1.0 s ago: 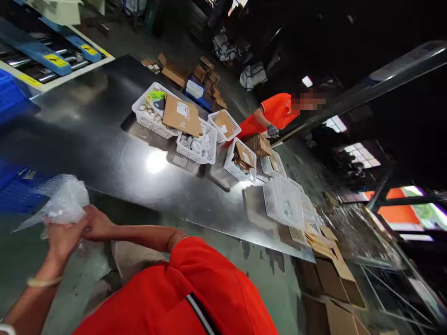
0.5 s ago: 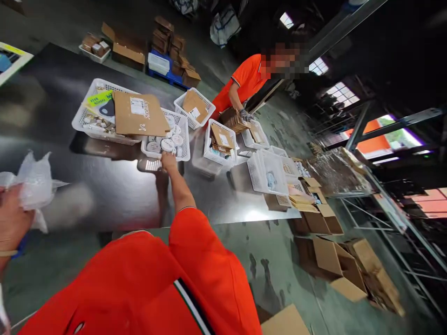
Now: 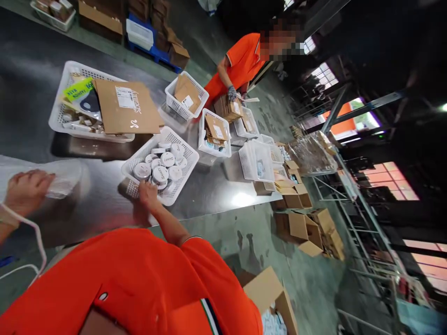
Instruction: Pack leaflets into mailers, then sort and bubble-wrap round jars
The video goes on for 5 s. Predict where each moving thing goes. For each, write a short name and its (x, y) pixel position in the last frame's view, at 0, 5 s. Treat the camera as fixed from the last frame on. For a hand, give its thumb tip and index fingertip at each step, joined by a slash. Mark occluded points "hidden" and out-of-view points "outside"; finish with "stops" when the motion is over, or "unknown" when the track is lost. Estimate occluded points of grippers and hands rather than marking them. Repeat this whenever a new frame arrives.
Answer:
stack of clear bubble-wrap bags: (43, 179) (25, 204)
white plastic basket of round jars: (161, 166) (123, 183)
left hand: (45, 188)/(53, 178) (47, 140)/(57, 137)

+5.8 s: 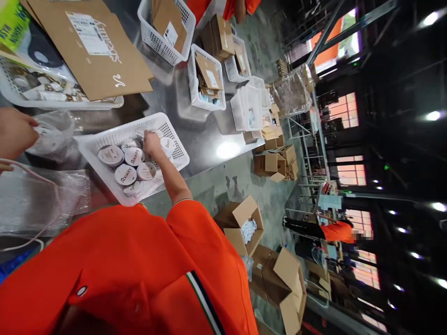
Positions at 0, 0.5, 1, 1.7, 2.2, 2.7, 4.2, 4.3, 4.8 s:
clear bubble-wrap pouch: (46, 141) (49, 138) (43, 141) (41, 145) (40, 140) (40, 143) outside outside outside
round jar with white lettered lid: hidden (135, 159) (47, 116) (38, 137) (31, 133) (32, 134) hidden hidden hidden
right hand: (145, 140)/(143, 138) (138, 158)/(134, 150) (38, 113)/(39, 110) (45, 135)/(40, 129) (96, 134)/(95, 129) unknown

